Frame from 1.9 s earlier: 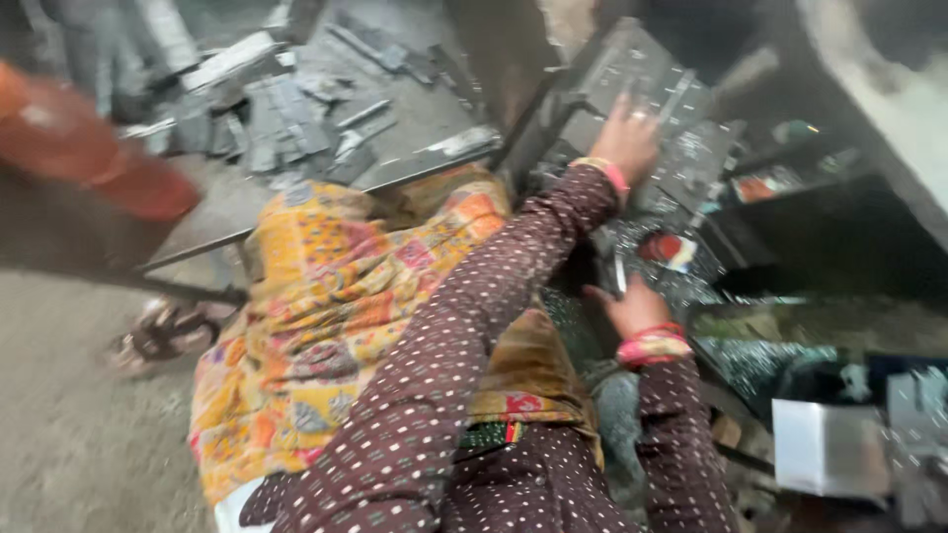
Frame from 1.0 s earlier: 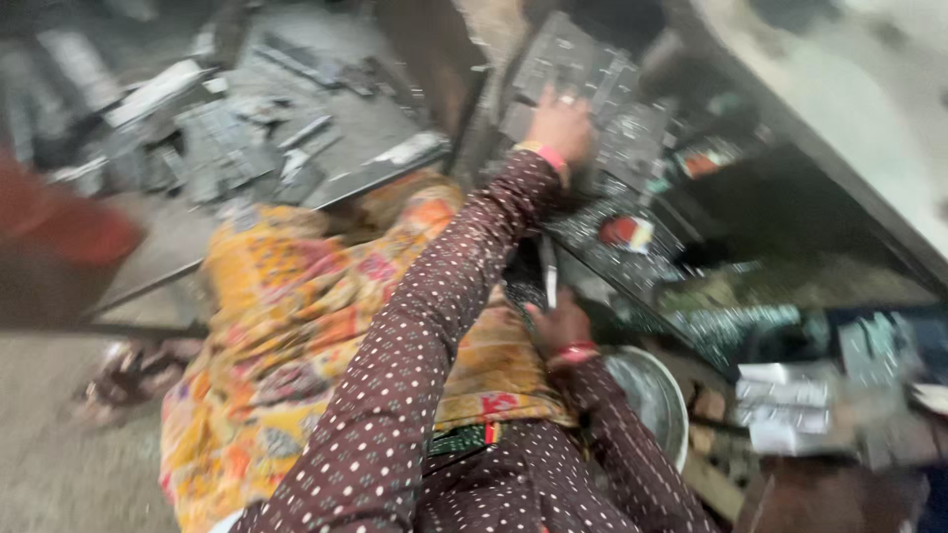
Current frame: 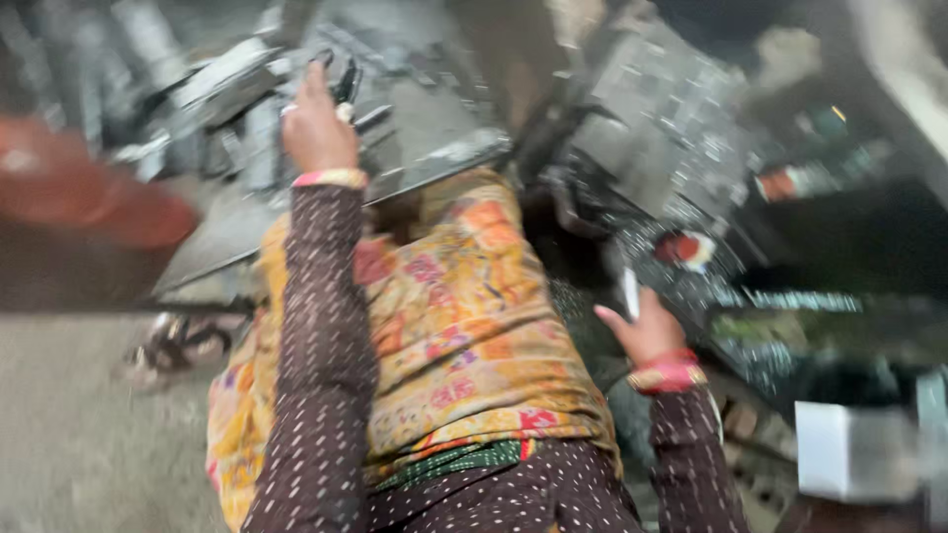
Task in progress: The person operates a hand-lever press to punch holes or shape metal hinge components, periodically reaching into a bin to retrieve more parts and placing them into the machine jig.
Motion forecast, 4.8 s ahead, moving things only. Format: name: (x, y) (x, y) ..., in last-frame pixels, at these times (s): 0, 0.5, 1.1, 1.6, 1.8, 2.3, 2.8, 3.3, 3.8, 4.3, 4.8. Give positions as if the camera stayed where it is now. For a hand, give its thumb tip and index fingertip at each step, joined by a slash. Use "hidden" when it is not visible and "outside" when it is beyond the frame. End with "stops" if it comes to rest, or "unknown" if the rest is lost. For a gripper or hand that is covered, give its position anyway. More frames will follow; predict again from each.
steel press lever handle: (628, 290) (615, 268) (597, 276) (602, 271) (599, 279) (596, 282) (594, 284) (619, 282) (615, 268) (607, 277) (605, 271)
steel hinge: (341, 84) (664, 152) (677, 135) (681, 123) (684, 119) (695, 109) (697, 85) (668, 197) (644, 135) (680, 144) (673, 148)
left hand: (337, 113)/(317, 63) (645, 195)/(624, 158) (640, 177)/(645, 150) (649, 165)/(648, 137) (642, 174)/(639, 148) (651, 162)/(651, 139) (653, 130)/(651, 117) (627, 228)/(632, 210) (658, 173)/(669, 148) (648, 190)/(650, 162) (636, 195)/(640, 166)
right hand: (601, 311)/(639, 304) (591, 312)/(633, 299) (577, 309)/(609, 300) (581, 311)/(610, 303) (574, 318)/(604, 307) (570, 318)/(608, 301) (567, 315)/(598, 305) (590, 303)/(629, 298) (590, 301)/(626, 294) (581, 307)/(618, 299) (581, 305)/(614, 294)

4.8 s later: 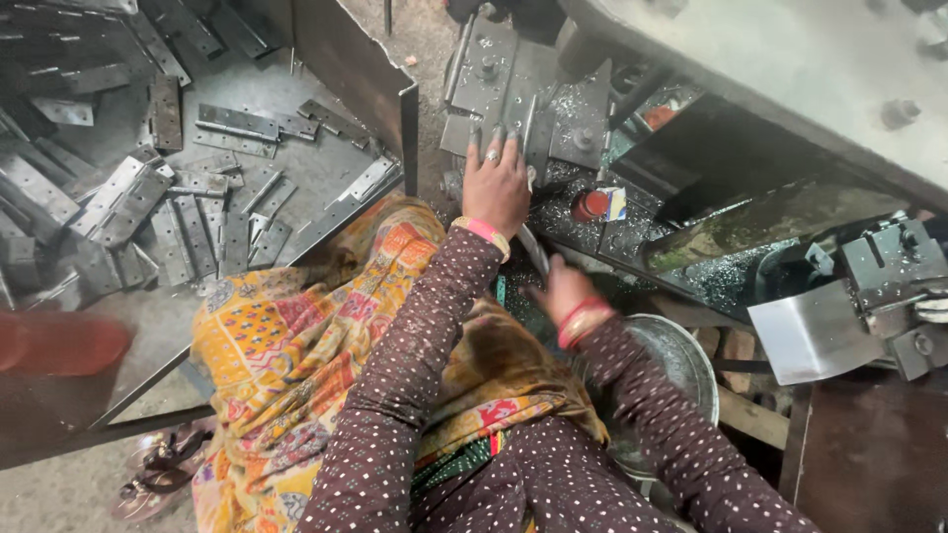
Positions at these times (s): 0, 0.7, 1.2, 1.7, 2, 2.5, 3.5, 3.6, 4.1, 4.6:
steel press lever handle: (535, 253) (528, 271) (531, 258) (528, 270) (543, 254) (564, 268) (556, 269) (548, 264) (543, 264) (535, 280)
steel hinge: (529, 126) (534, 111) (538, 92) (539, 90) (544, 71) (546, 87) stops
steel hinge: hidden hidden hidden hidden hidden hidden (246, 183) (332, 158) (532, 160) (536, 137)
left hand: (521, 176)/(516, 150) (524, 155)/(517, 131) (533, 144)/(526, 121) (529, 151)/(522, 130) (529, 126)/(527, 107) (416, 169)/(411, 146) (267, 205)/(210, 179) (340, 186)/(298, 151) (533, 213)/(520, 184) (527, 192)/(521, 169)
right hand: (523, 292)/(551, 272) (516, 301)/(543, 287) (521, 289)/(550, 277) (520, 303)/(548, 280) (536, 291)/(562, 271) (554, 298)/(579, 284) (544, 309)/(576, 284) (541, 307)/(574, 282) (531, 305)/(565, 277) (521, 317)/(547, 295)

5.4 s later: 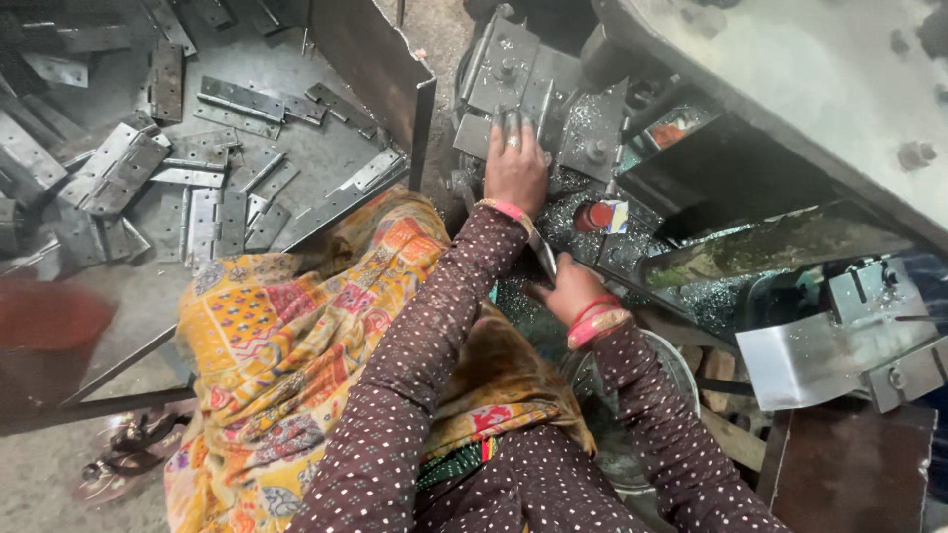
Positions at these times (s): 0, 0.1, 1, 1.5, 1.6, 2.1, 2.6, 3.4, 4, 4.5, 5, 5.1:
steel press lever handle: (544, 256) (531, 271) (546, 256) (542, 259) (544, 261) (548, 267) (543, 264) (535, 273) stops
steel hinge: (542, 113) (544, 107) (552, 84) (548, 95) (540, 133) (570, 155) (541, 154) (548, 117) (552, 118) (558, 102) (566, 88) (560, 92)
left hand: (536, 153)/(527, 133) (541, 150)/(529, 131) (538, 132)/(536, 113) (531, 152)/(530, 141) (533, 189)/(530, 167) (577, 180)/(580, 173) (528, 202)/(526, 161) (546, 157)/(536, 131) (540, 170)/(533, 146) (546, 159)/(542, 143) (553, 132)/(553, 130) (525, 153)/(523, 151)
right hand: (529, 292)/(560, 272) (518, 303)/(545, 286) (530, 295)/(563, 272) (525, 295)/(562, 276) (523, 295)/(561, 274) (524, 298)/(560, 278) (522, 300)/(561, 279) (524, 303)/(552, 289) (518, 317)/(553, 289) (514, 315)/(546, 290) (523, 316)/(553, 304) (522, 317)/(563, 288)

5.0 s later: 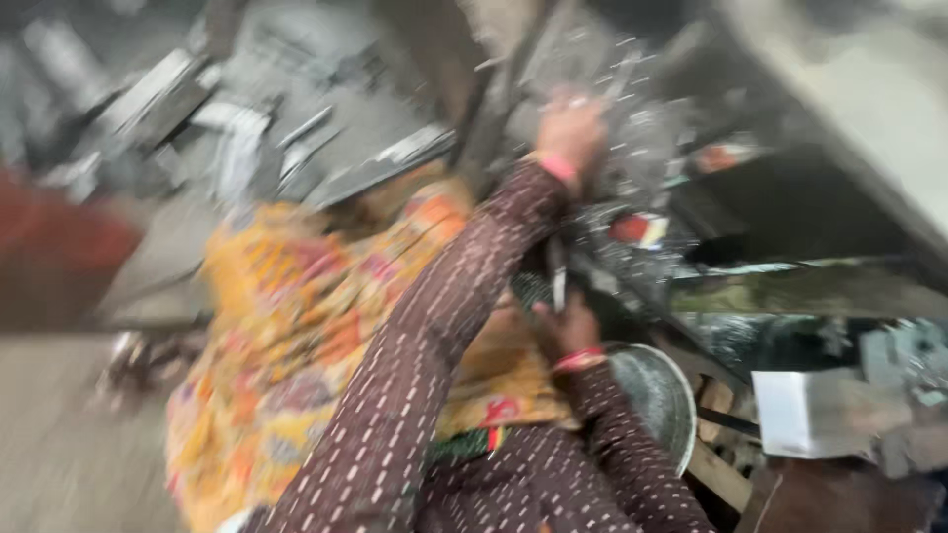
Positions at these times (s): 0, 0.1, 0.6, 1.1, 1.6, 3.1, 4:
steel hinge: (249, 166) (249, 166) (221, 210) (237, 183) (554, 125) (596, 112) (610, 73)
left hand: (597, 124)/(598, 122) (567, 141)/(565, 139) (235, 165)/(229, 157) (260, 156)/(262, 157) (554, 165)/(567, 116) (583, 151)/(581, 125) (592, 120)/(591, 99)
right hand: (535, 305)/(565, 299) (533, 306)/(578, 284) (545, 301)/(583, 293) (546, 297)/(581, 290) (538, 299)/(575, 294) (528, 310)/(561, 300) (534, 301)/(575, 281)

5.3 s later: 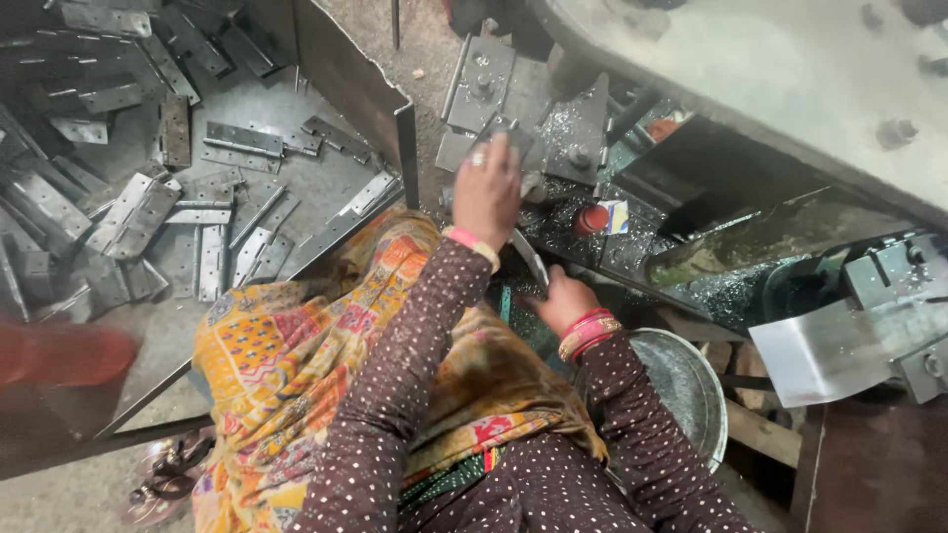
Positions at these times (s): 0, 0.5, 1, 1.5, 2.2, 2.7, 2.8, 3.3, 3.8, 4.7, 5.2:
steel hinge: (507, 141) (523, 125) (526, 127) (530, 110) (537, 98) (541, 84) stops
steel hinge: hidden hidden hidden hidden hidden hidden hidden hidden (184, 195) (522, 153) (520, 147)
left hand: (509, 177)/(506, 152) (522, 163)/(511, 137) (515, 171)/(512, 150) (535, 152)/(517, 124) (529, 157)/(518, 140) (533, 145)/(531, 148) (490, 161)/(491, 159) (232, 209)/(216, 199) (216, 189)/(210, 186) (517, 213)/(522, 186) (507, 199)/(504, 177)
right hand: (518, 299)/(553, 282) (519, 299)/(550, 285) (517, 306)/(544, 286) (519, 307)/(546, 285) (510, 316)/(541, 294) (525, 312)/(551, 304) (525, 315)/(558, 295) (523, 309)/(557, 295) (521, 312)/(552, 300) (518, 300)/(553, 285) (519, 309)/(552, 293)

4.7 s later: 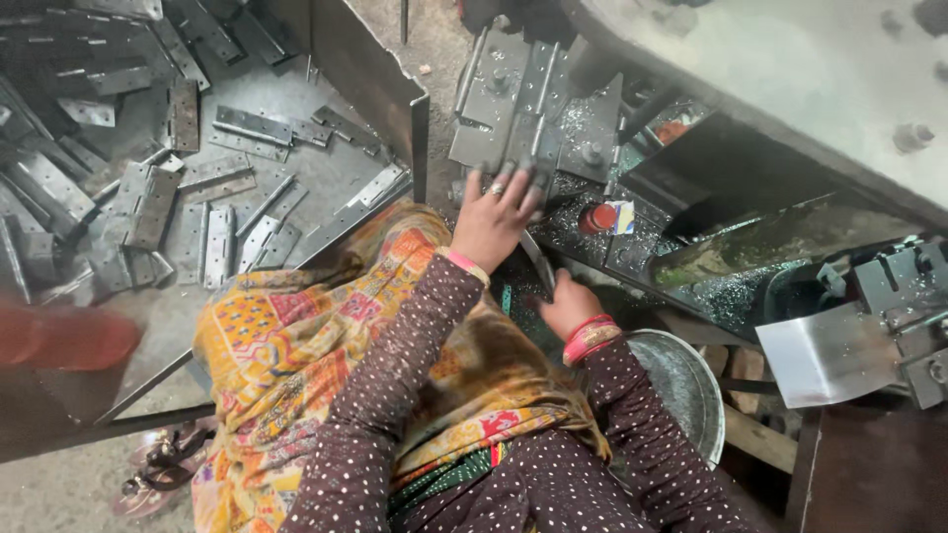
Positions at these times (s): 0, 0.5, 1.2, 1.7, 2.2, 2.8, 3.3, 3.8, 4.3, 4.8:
steel press lever handle: (539, 264) (536, 270) (528, 280) (535, 278) (529, 289) (528, 265) (525, 268) (537, 270) (530, 267) (520, 284)
steel hinge: (533, 151) (530, 146) (528, 143) (534, 126) (532, 132) (536, 100) (531, 81) (525, 189) (510, 147) (523, 140)
left hand: (527, 210)/(533, 184) (517, 197)/(514, 175) (520, 196)/(513, 184) (526, 163)/(519, 141) (525, 172)/(520, 154) (531, 154)/(527, 134) (526, 129)/(523, 125) (520, 225)/(523, 211) (517, 178)/(508, 156) (520, 179)/(514, 155)
right hand: (524, 298)/(558, 284) (525, 308)/(557, 292) (517, 319)/(545, 301) (522, 303)/(550, 291) (518, 316)/(544, 299) (526, 313)/(554, 290) (518, 307)/(549, 288) (518, 303)/(550, 285) (517, 305)/(551, 286) (509, 319)/(537, 303)

